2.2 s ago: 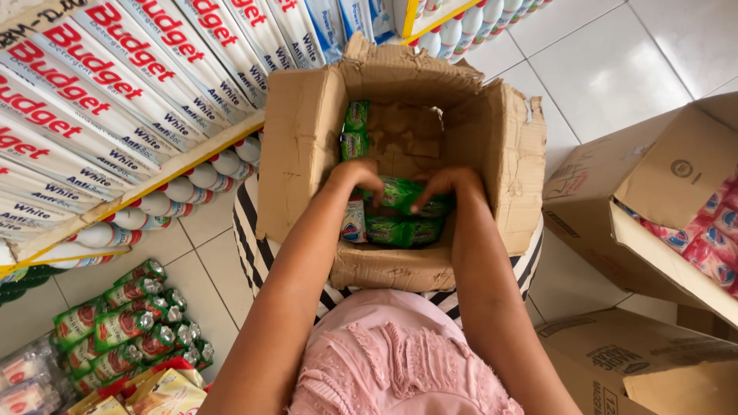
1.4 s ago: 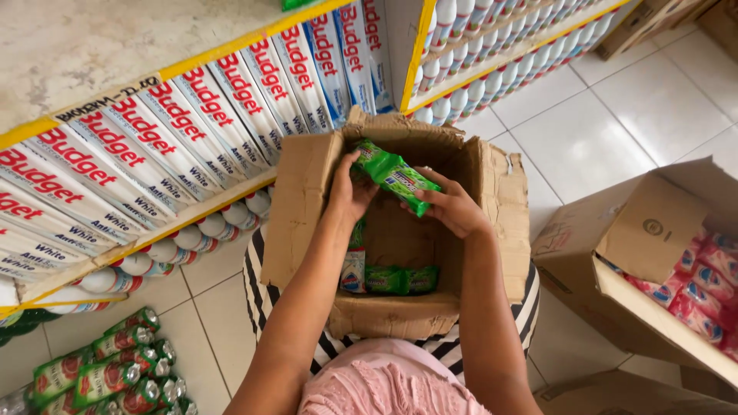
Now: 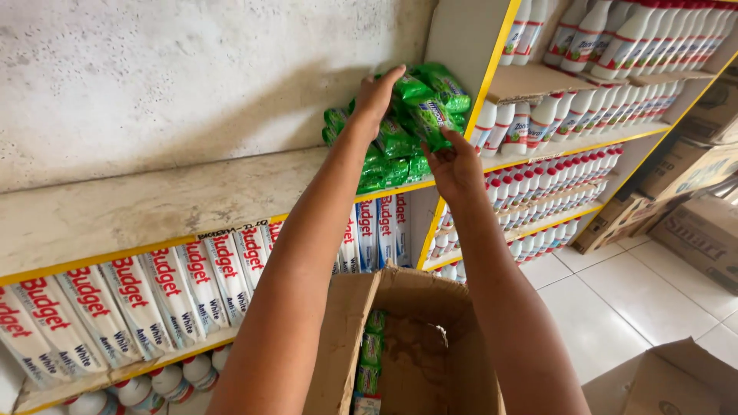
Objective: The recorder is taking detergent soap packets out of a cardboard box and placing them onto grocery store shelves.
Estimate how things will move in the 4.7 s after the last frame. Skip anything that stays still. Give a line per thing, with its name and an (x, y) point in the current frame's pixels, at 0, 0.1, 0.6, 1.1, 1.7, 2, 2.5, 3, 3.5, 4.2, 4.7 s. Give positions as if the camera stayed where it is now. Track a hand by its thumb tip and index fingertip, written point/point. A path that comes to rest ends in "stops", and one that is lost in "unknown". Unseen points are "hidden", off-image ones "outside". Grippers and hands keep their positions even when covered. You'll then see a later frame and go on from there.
green detergent soap packets: (422, 110) (423, 105) (416, 102) (413, 98) (417, 100) (411, 101) stops
left hand: (401, 65)/(390, 73) (401, 69)/(398, 81) (392, 62)/(401, 71) (388, 55)/(395, 69) (410, 86)/(403, 81) (394, 81)/(400, 85) (424, 163)/(433, 172) (427, 300)/(431, 306) (427, 355)/(427, 362) outside outside
right hand: (447, 128)/(445, 129) (446, 126)/(444, 126) (440, 134)/(438, 137) (431, 116)/(429, 125) (417, 141)/(431, 115) (427, 157)/(439, 126) (442, 216)/(441, 211) (433, 317)/(424, 320) (421, 344)/(414, 347) outside outside

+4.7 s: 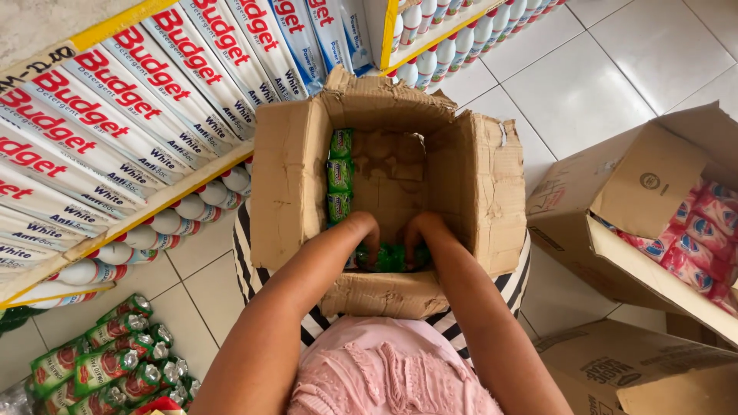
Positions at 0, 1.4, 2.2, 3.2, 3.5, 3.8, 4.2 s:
green detergent soap packets: (392, 257) (389, 163) (371, 130) outside outside outside outside
left hand: (414, 274)/(404, 271) (351, 132)/(359, 129) (348, 104)/(349, 87) outside outside outside outside
right hand: (407, 255)/(400, 245) (429, 158)/(414, 149) (447, 140)/(441, 122) outside outside outside outside

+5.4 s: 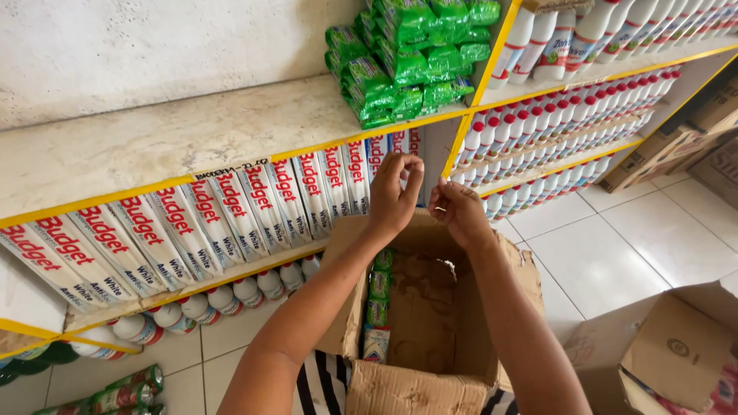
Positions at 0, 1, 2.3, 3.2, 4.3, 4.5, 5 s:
green detergent soap packets: (379, 286) (385, 319) (405, 313) (444, 285) (384, 86) (364, 32) (365, 28)
left hand: (420, 167)/(418, 164) (403, 276)/(399, 279) (407, 272)/(402, 280) (448, 280)/(445, 263) (362, 68)/(359, 54) outside/(340, 12) outside/(338, 13)
right hand: (443, 181)/(439, 192) (386, 326)/(383, 328) (411, 299)/(409, 299) (455, 242)/(448, 252) (418, 157)/(419, 135) (397, 86)/(397, 90) (382, 87)/(386, 81)

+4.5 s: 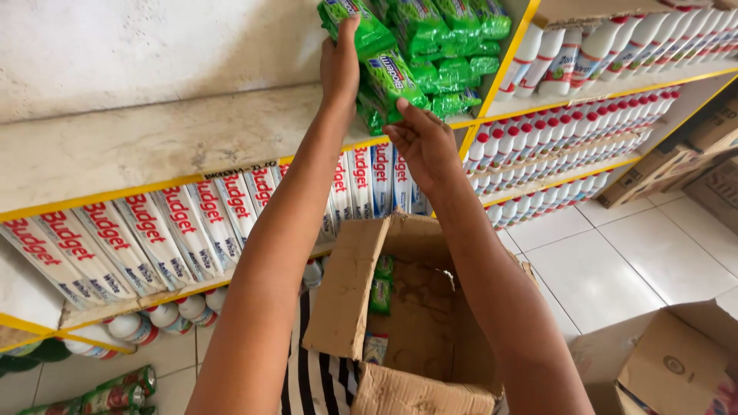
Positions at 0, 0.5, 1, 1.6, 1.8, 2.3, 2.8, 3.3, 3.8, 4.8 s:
green detergent soap packets: (382, 285) (382, 285) (382, 285) (382, 285) (382, 285) (382, 285) (382, 285) (382, 285) (390, 295) (409, 318)
left hand: (352, 18)/(350, 31) (353, 13)/(347, 31) (334, 15)/(335, 23) (360, 51)/(351, 39) (355, 51)/(356, 39) (351, 52)/(350, 38) (375, 128)/(365, 101) (459, 274)/(453, 273) (437, 287)/(426, 284) (419, 284)/(410, 284)
right hand: (406, 107)/(405, 110) (390, 106)/(394, 101) (370, 130)/(381, 84) (378, 135)/(389, 84) (381, 132)/(389, 86) (398, 149)/(409, 108) (429, 188)/(435, 179) (450, 271)/(445, 269) (398, 327)/(401, 321) (408, 327)/(403, 328)

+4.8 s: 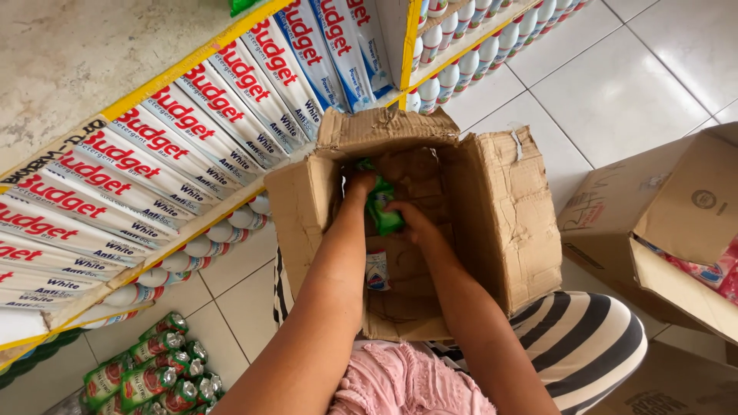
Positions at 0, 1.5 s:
green detergent soap packets: (382, 202) (270, 193)
left hand: (389, 158)/(381, 159) (288, 137)/(297, 113)
right hand: (386, 207)/(382, 207) (351, 223)/(369, 147)

